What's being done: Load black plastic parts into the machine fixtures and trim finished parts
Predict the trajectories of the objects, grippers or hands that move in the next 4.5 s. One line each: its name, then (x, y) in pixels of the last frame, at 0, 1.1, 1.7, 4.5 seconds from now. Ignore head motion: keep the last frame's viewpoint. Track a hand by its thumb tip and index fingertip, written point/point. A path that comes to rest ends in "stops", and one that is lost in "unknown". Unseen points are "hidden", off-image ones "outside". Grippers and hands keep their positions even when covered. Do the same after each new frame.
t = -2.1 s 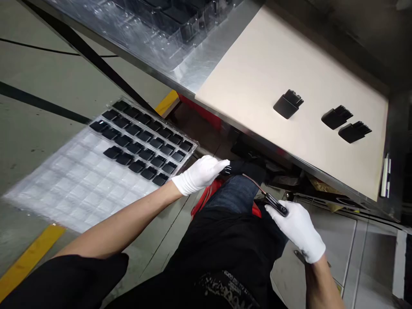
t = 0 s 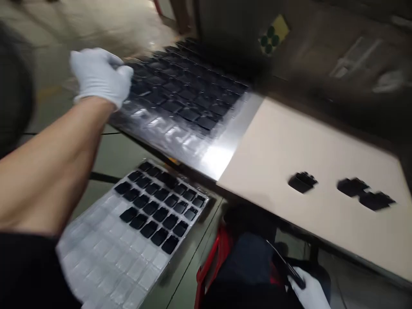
black air blow gun with thin nozzle: (291, 271) outside outside outside
black plastic part: (302, 182) (260, 245) (266, 252) hidden
left hand: (150, 71)/(139, 70) (270, 256)/(258, 238) (274, 266)/(263, 245) unknown
right hand: (289, 280)/(285, 278) outside outside outside/(408, 302)

